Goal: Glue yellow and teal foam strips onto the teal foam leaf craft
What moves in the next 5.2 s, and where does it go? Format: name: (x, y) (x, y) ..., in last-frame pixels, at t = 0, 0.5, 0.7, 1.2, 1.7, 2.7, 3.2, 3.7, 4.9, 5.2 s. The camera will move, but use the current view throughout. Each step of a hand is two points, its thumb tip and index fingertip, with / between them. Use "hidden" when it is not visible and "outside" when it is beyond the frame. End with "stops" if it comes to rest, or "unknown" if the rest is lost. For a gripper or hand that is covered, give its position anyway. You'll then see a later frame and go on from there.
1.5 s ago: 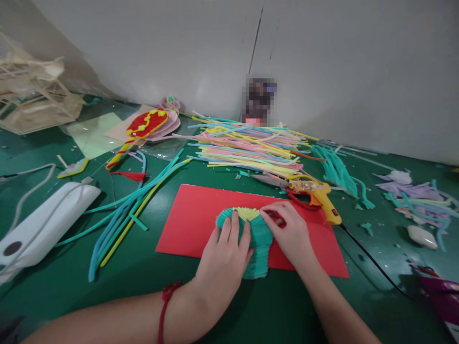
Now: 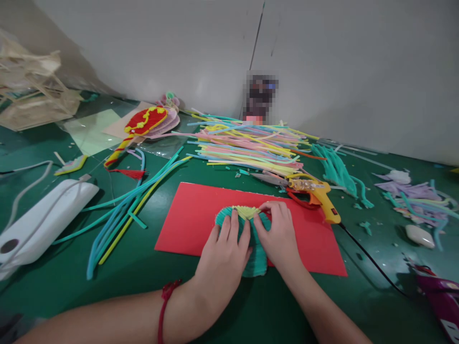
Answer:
teal and yellow leaf craft: (252, 238) (252, 238) (252, 238) (252, 238) (252, 238) (252, 238) (252, 238) (246, 237) (247, 230) (249, 229)
short yellow strip: (255, 212) (256, 212) (256, 212) (255, 213) (255, 211) (256, 212) (256, 210) (258, 209) (263, 205) (264, 204)
left hand: (248, 243)/(247, 222) (247, 243)/(246, 222) (248, 242)/(247, 222) (248, 242)/(247, 221) (246, 241)/(247, 222) (248, 244)/(248, 221) (244, 232)/(236, 210) (235, 214)/(226, 208) (238, 204)/(229, 199) (239, 203)/(229, 197)
right hand: (259, 214)/(260, 212) (259, 215)/(259, 213) (258, 215)/(259, 212) (260, 214)/(260, 213) (258, 214)/(258, 214) (266, 208)/(263, 210) (262, 208)/(260, 203) (270, 205)/(267, 205) (281, 203)/(261, 207) (298, 200)/(298, 186)

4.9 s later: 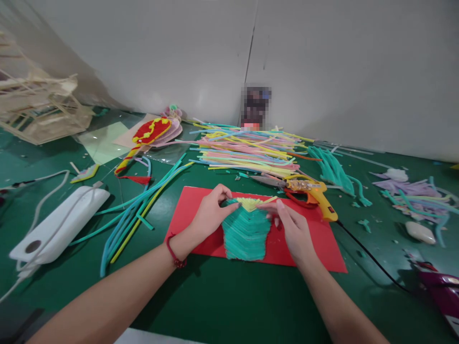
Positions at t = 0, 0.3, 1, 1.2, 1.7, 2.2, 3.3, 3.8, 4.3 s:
left hand: (238, 204)/(230, 200) (239, 203)/(230, 199) (241, 206)/(233, 198) (242, 206)/(241, 197) (242, 205)/(243, 204) (241, 201)/(242, 204) (244, 209)/(245, 208) stops
right hand: (278, 202)/(260, 207) (294, 199)/(294, 186) (266, 207)/(262, 206) (263, 210)/(262, 209) stops

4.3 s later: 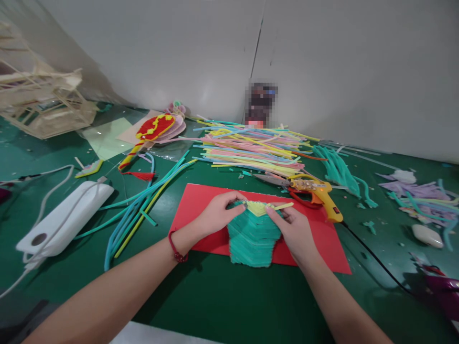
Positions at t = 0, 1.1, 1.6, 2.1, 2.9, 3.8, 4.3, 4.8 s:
left hand: (246, 206)/(249, 206) (246, 204)/(249, 204) (244, 203)/(248, 201) (245, 205)/(247, 200) (242, 207)/(246, 204) (242, 206)/(245, 205) (249, 207)/(250, 194) (248, 206)/(246, 210)
right hand: (266, 207)/(264, 207) (266, 207)/(265, 207) (258, 215)/(262, 202) (261, 214)/(265, 203) (259, 217)/(263, 207) stops

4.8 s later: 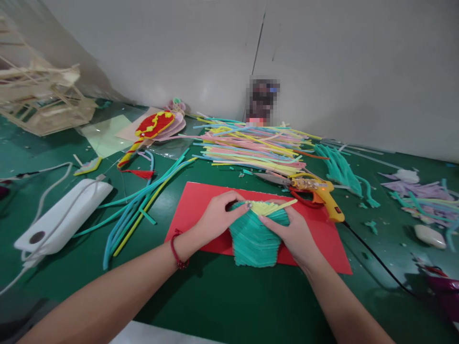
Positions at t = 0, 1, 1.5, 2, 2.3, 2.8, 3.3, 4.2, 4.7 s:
teal and yellow leaf craft: (257, 232) (255, 230) (251, 229) (250, 230) (250, 230) (249, 232) (248, 229) stops
short yellow strip: (276, 208) (273, 205) (270, 208) (268, 206) (268, 207) (268, 209) (264, 205) (258, 204) (258, 204)
left hand: (248, 205)/(246, 209) (248, 204)/(247, 201) (247, 202)/(246, 200) (248, 204)/(246, 205) (247, 202)/(245, 205) (248, 204)/(245, 207) (241, 200)/(242, 186) (227, 197)/(238, 189) (228, 197)/(238, 189)
right hand: (260, 217)/(263, 204) (271, 205)/(265, 203) (269, 206)/(266, 205) (277, 202)/(270, 204) (277, 202)/(275, 206) (270, 206)/(266, 205) (284, 196)/(283, 198) (256, 164)/(254, 166) (255, 163)/(258, 162)

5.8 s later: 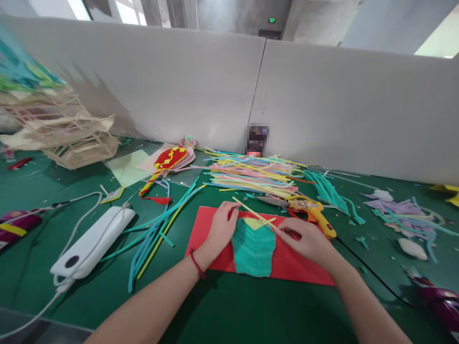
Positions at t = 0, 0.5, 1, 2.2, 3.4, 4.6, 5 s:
long yellow strip: (276, 228) (284, 230) (293, 238) (290, 250) (282, 250) (293, 252) (294, 253)
left hand: (236, 209)/(242, 207) (239, 207)/(242, 202) (247, 217)/(252, 208) (246, 234)/(246, 222) (256, 255)/(246, 231) stops
right hand: (278, 231)/(277, 235) (286, 231)/(278, 227) (277, 230)/(273, 232) (269, 241)/(267, 246) (271, 241)/(268, 245) (267, 237)/(262, 235) (265, 234)/(260, 234)

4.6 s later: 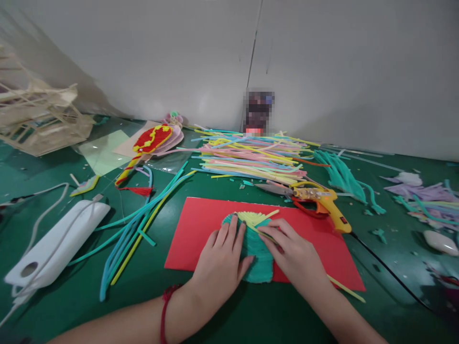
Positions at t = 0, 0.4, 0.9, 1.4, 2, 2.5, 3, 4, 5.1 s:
long yellow strip: (296, 253) (297, 254) (297, 254) (296, 254) (297, 254) (297, 255) (300, 223) (287, 210) (289, 207)
left hand: (250, 254)/(243, 226) (249, 254)/(244, 226) (248, 252)/(243, 228) (249, 251)/(244, 227) (251, 253)/(245, 225) (250, 252)/(245, 226) (251, 252)/(245, 226) (250, 253)/(252, 230) (249, 256)/(253, 230)
right hand: (265, 235)/(259, 230) (262, 232)/(256, 229) (260, 232)/(255, 233) (260, 232)/(257, 233) (260, 232)/(257, 233) (261, 230)/(255, 230) (258, 226)/(255, 230) (285, 229)/(268, 221) (285, 236)/(268, 222)

